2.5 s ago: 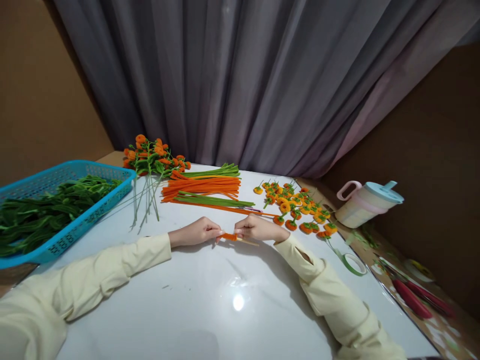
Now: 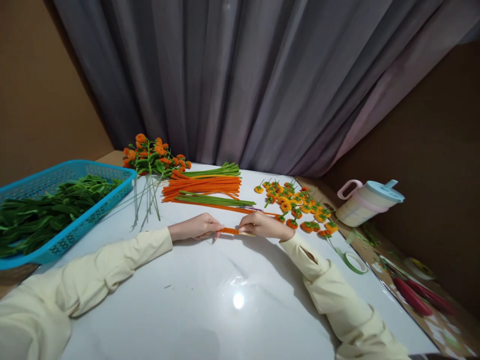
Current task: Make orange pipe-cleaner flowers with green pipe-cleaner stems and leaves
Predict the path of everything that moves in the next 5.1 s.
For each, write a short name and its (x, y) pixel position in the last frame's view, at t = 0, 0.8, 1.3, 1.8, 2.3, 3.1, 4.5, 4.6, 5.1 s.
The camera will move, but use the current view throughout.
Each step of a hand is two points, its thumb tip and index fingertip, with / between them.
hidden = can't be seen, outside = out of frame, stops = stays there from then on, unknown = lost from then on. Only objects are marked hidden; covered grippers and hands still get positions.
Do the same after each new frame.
orange pipe cleaner on thin wooden sticks: (229, 231) (227, 213) (228, 217) (229, 229) (226, 213) (232, 226) (233, 241) stops
left hand: (228, 226)/(217, 239) (223, 212)/(220, 224) (223, 217)/(221, 228) (225, 225)/(218, 237) (222, 213)/(219, 225) (225, 224)/(219, 237) (217, 238)/(223, 237) stops
right hand: (238, 229)/(240, 235) (235, 211)/(234, 225) (233, 220)/(235, 232) (238, 227)/(243, 234) (237, 212)/(234, 225) (246, 225)/(245, 230) (244, 245)/(248, 250) (241, 243)/(247, 252) (235, 234)/(241, 246)

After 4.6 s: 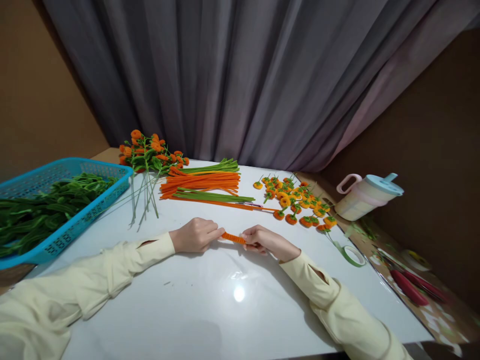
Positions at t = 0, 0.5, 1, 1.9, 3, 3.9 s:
left hand: (217, 235)/(223, 234) (217, 234)/(222, 235) (219, 238)/(225, 236) (220, 240)/(226, 238) (230, 243)/(231, 238) (234, 238)/(234, 245)
right hand: (241, 239)/(247, 248) (234, 231)/(241, 242) (235, 238)/(238, 241) (235, 243)/(237, 240) (240, 231)/(238, 227) (244, 240)/(240, 241)

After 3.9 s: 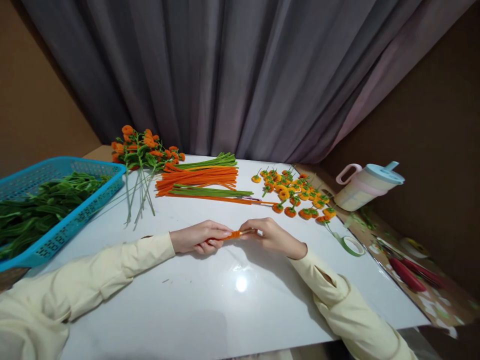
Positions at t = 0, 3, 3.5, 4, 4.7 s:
orange pipe cleaner on thin wooden sticks: (233, 235) (233, 230) (233, 234) (237, 241) (240, 249)
red-handled pliers: (407, 270) (407, 270) (420, 271) (414, 269) (273, 275)
left hand: (232, 234)/(233, 240) (231, 230)/(234, 226) (236, 238)/(235, 231) (237, 244)/(241, 242) (238, 250)/(246, 252)
right hand: (243, 235)/(238, 236) (403, 256)/(419, 257) (396, 267)/(425, 267) (400, 285)/(386, 265) (268, 275)/(275, 265)

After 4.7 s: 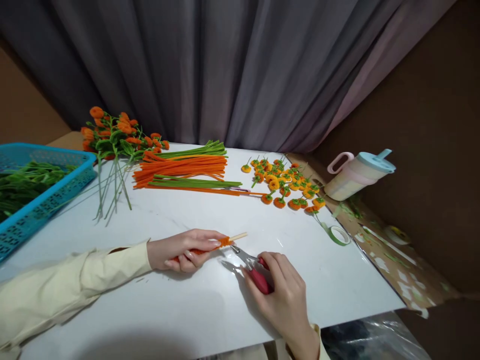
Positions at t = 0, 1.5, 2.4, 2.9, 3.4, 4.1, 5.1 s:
orange pipe cleaner on thin wooden sticks: (222, 243) (223, 244) (229, 242) (230, 241) (231, 243) (232, 240) (227, 241)
red-handled pliers: (254, 270) (256, 264) (262, 253) (262, 253) (264, 256) (263, 255) (269, 254)
left hand: (218, 245)/(229, 245) (221, 245)/(231, 246) (228, 241)/(235, 240) (231, 241)/(234, 242) (231, 244)/(235, 245) (233, 241)/(239, 238) (228, 240)/(231, 242)
right hand: (251, 269)/(258, 259) (259, 263)/(259, 258) (271, 255)/(264, 255) (272, 255)/(263, 252) (274, 256)/(265, 255) (266, 258)/(259, 255) (275, 257)/(266, 250)

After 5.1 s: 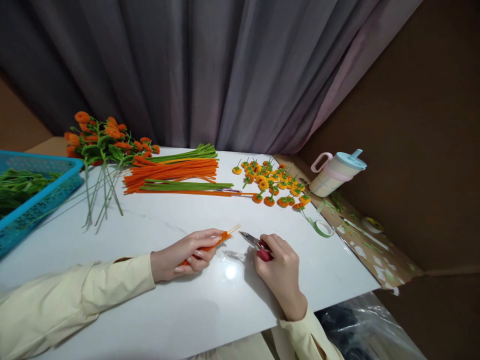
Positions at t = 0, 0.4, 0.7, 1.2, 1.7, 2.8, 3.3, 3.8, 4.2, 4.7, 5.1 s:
orange pipe cleaner on thin wooden sticks: (221, 239) (221, 241) (222, 241) (222, 243) (223, 243) (223, 243) (224, 246) (206, 244) (212, 229) (219, 223) (218, 220)
red-handled pliers: (259, 247) (345, 240) (379, 258) (372, 254) (362, 249) (359, 247) (373, 258) stops
left hand: (221, 238)/(225, 240) (223, 241)/(227, 242) (223, 240)/(224, 244) (224, 241)/(224, 245) (222, 243)/(225, 244) (223, 243)/(225, 245) (224, 246)/(227, 248) (217, 238)/(218, 246) (214, 221)/(195, 229) (210, 225)/(197, 234) (199, 218)/(202, 224)
right hand: (266, 251)/(258, 246) (340, 240)/(340, 237) (364, 249)/(376, 255) (362, 248)/(369, 251) (358, 247)/(354, 234) (359, 246)/(350, 234) (337, 217)/(334, 209) (225, 241)/(224, 245) (227, 233)/(229, 234) (230, 228)/(231, 231) (229, 226)/(231, 230)

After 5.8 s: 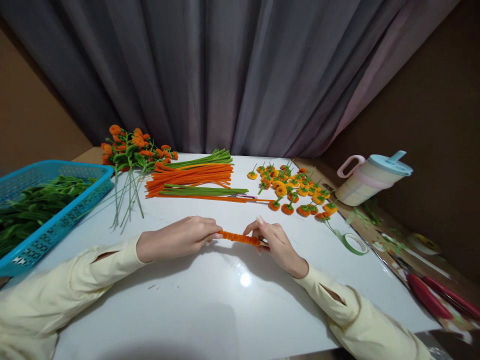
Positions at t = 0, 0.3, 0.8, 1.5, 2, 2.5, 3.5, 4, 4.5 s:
orange pipe cleaner on thin wooden sticks: (240, 238) (240, 242) (236, 234) (234, 241) (235, 239) (228, 238) (227, 226) (227, 231) (230, 227)
left hand: (220, 235)/(215, 246) (220, 241)/(219, 252) (221, 234)/(213, 246) (212, 240)/(223, 243) (213, 238)/(222, 241) (223, 242)/(233, 226) (208, 225)/(199, 233) (209, 229)/(203, 236) (202, 221)/(224, 216)
right hand: (258, 218)/(244, 239) (253, 219)/(238, 241) (247, 241)/(249, 242) (234, 246)/(250, 256) (233, 246)/(238, 242) (238, 244)/(242, 251) (248, 233)/(243, 233) (244, 236)/(241, 237) (246, 232)/(237, 228)

